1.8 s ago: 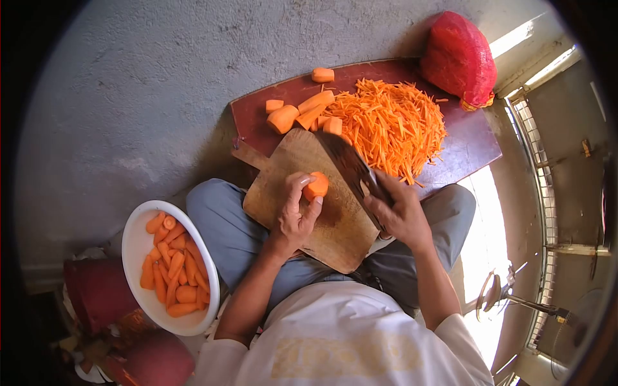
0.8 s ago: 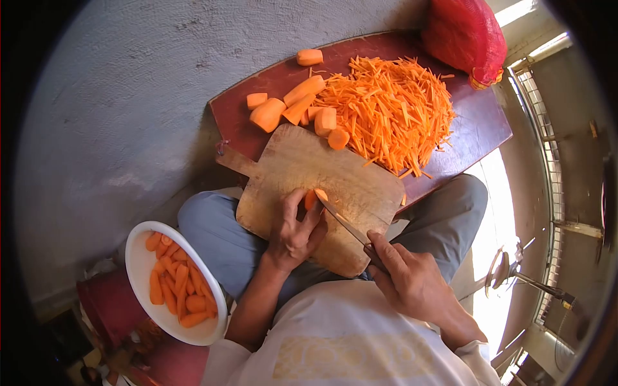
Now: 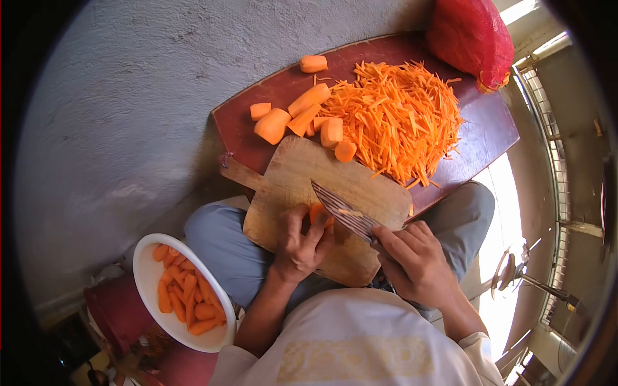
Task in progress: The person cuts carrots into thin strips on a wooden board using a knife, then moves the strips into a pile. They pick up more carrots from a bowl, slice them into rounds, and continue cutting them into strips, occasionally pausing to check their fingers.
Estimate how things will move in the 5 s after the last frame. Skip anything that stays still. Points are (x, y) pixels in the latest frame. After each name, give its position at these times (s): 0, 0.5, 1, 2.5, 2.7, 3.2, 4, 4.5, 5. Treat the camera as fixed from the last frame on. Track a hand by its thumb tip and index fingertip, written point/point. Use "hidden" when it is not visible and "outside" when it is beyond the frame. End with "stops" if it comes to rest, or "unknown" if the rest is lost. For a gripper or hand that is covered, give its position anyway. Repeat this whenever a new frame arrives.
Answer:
cleaver with patterned blade and wooden handle: (351, 217) (354, 192) (351, 197) (365, 204) stops
thin carrot strip: (350, 212) (345, 188) hidden hidden hidden (410, 291) hidden hidden hidden
left hand: (326, 229)/(328, 209) (327, 226)/(328, 209) (327, 226)/(325, 209) (252, 125)/(249, 122) (250, 127)/(248, 123) (254, 127)/(252, 122) (251, 127)/(248, 122) (260, 135)/(256, 129) (259, 135)/(254, 128)
right hand: (386, 259)/(375, 224) (371, 215)/(363, 197) (381, 183)/(382, 180) (431, 116)/(432, 111) (437, 113)/(438, 110) (426, 292)/(423, 279) (499, 92)/(480, 91) (454, 113)/(454, 113) (447, 117)/(451, 113)

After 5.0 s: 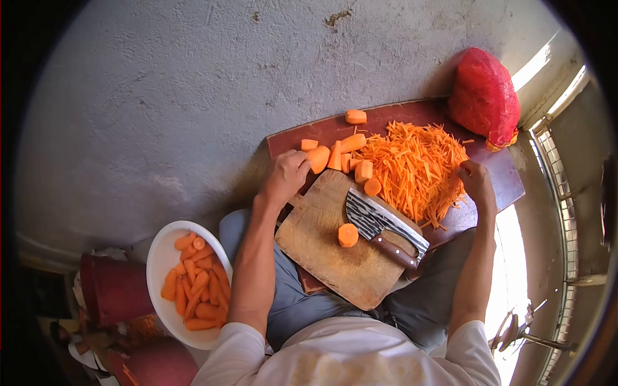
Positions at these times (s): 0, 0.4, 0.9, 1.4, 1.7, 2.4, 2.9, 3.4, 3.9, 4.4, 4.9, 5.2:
left hand: (307, 162)/(304, 156) (322, 156)/(276, 113) (311, 166)/(265, 110) (274, 156)/(248, 112) (237, 140)/(240, 113) (221, 141)/(253, 109) (274, 168)/(338, 119) (401, 280)/(418, 203) (358, 273)/(415, 257) (386, 314)/(407, 248) (389, 321)/(411, 252) (383, 315)/(409, 251)
right hand: (457, 170)/(461, 167) (492, 146)/(499, 131) (530, 168)/(508, 141) (529, 169)/(507, 142) (520, 162)/(500, 144) (522, 161)/(496, 137) (425, 159)/(414, 156) (406, 225)/(398, 229) (400, 270)/(393, 271) (403, 265)/(396, 270) stops

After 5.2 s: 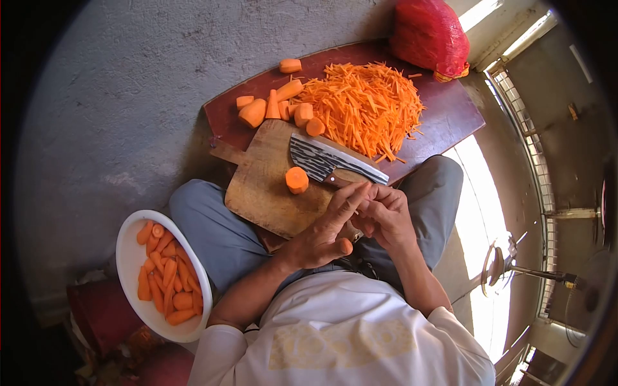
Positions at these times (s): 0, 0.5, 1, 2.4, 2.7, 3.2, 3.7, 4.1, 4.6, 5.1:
left hand: (347, 255)/(363, 182) (354, 252)/(363, 180) (328, 227)/(363, 187) (288, 194)/(376, 207) (284, 194)/(374, 205) (288, 197)/(375, 203) (298, 209)/(373, 201) (294, 209)/(369, 197) (321, 241)/(369, 189) (312, 225)/(368, 190)
right hand: (364, 199)/(360, 205) (362, 200)/(357, 205) (366, 201)/(364, 200) (377, 222)/(375, 209) (371, 233)/(371, 216) (373, 224)/(372, 206) (365, 217)/(367, 206) (367, 207)/(368, 202) (365, 211)/(354, 215) (361, 205)/(350, 211)

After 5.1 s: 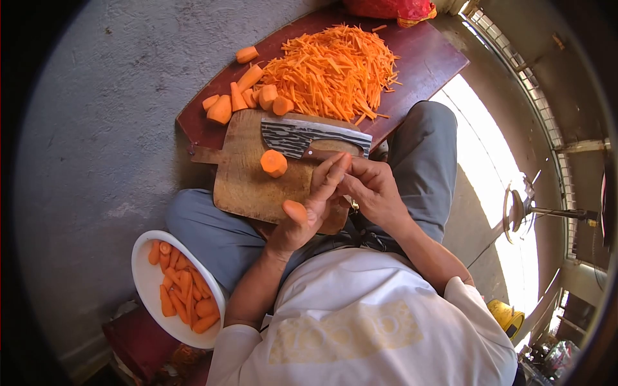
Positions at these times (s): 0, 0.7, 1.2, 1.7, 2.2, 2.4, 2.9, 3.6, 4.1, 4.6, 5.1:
left hand: (278, 207)/(344, 155) (269, 202)/(342, 153) (361, 235)/(353, 162) (366, 234)/(361, 167) (365, 225)/(357, 164) (365, 232)/(348, 160) (266, 175)/(357, 163) (289, 180)/(364, 176) (295, 181)/(371, 177) (289, 178)/(371, 177) (303, 200)/(371, 188)
right hand: (336, 172)/(328, 182) (335, 170)/(323, 175) (352, 189)/(345, 183) (358, 190)/(345, 187) (353, 185)/(348, 183) (349, 186)/(348, 185) (360, 206)/(349, 174) (352, 190)/(352, 176) (358, 197)/(356, 181) (366, 173)/(359, 165) (358, 194)/(354, 186)

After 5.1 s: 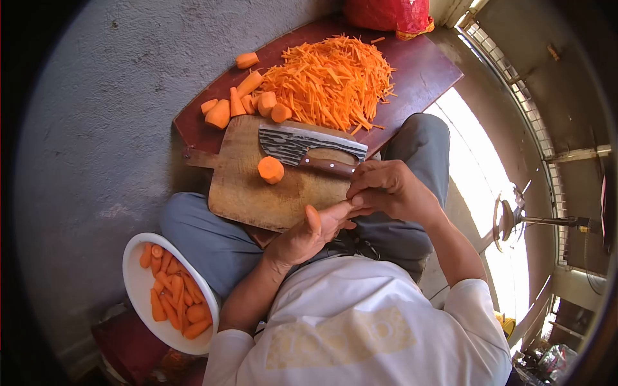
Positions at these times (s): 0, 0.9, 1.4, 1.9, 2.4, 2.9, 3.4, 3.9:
left hand: (303, 206)/(367, 196) (366, 224)/(393, 205) (429, 251)/(433, 195) (434, 255)/(462, 208) (425, 251)/(450, 201) (423, 247)/(441, 193) (431, 249)/(444, 195) (443, 252)/(465, 208)
right hand: (354, 202)/(351, 194) (393, 214)/(393, 208) (434, 217)/(433, 213) (451, 221)/(447, 223) (447, 219)/(432, 211) (435, 208)/(423, 203) (439, 208)/(429, 205) (459, 219)/(449, 210)

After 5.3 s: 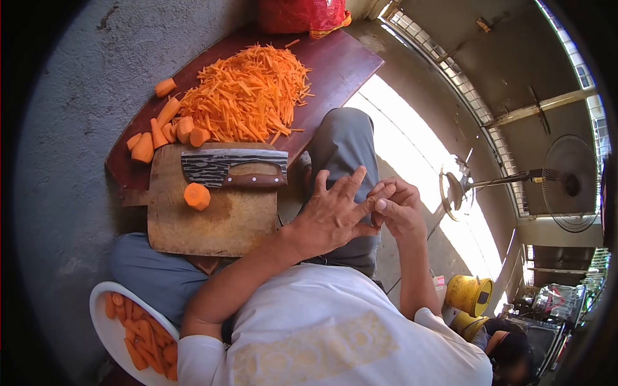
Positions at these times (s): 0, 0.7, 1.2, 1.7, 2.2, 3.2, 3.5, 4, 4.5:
cleaver with patterned blade and wooden handle: (230, 169) (230, 169) (226, 164) (225, 186) (236, 207) (228, 199) (230, 200) (233, 203) (223, 193)
left hand: (373, 231)/(386, 191) (333, 216)/(317, 217) (203, 202)/(189, 178) (203, 206)/(193, 192) (203, 212)/(202, 188) (203, 208)/(198, 188) (203, 208)/(196, 188) (206, 214)/(202, 188) (201, 211)/(197, 193)
right hand: (378, 199)/(373, 188) (362, 180)/(355, 187) (263, 187)/(242, 172) (243, 204)/(226, 173) (271, 234)/(246, 196) (253, 216)/(235, 187) (257, 220)/(238, 187) (261, 225)/(240, 190) (243, 207)/(228, 183)

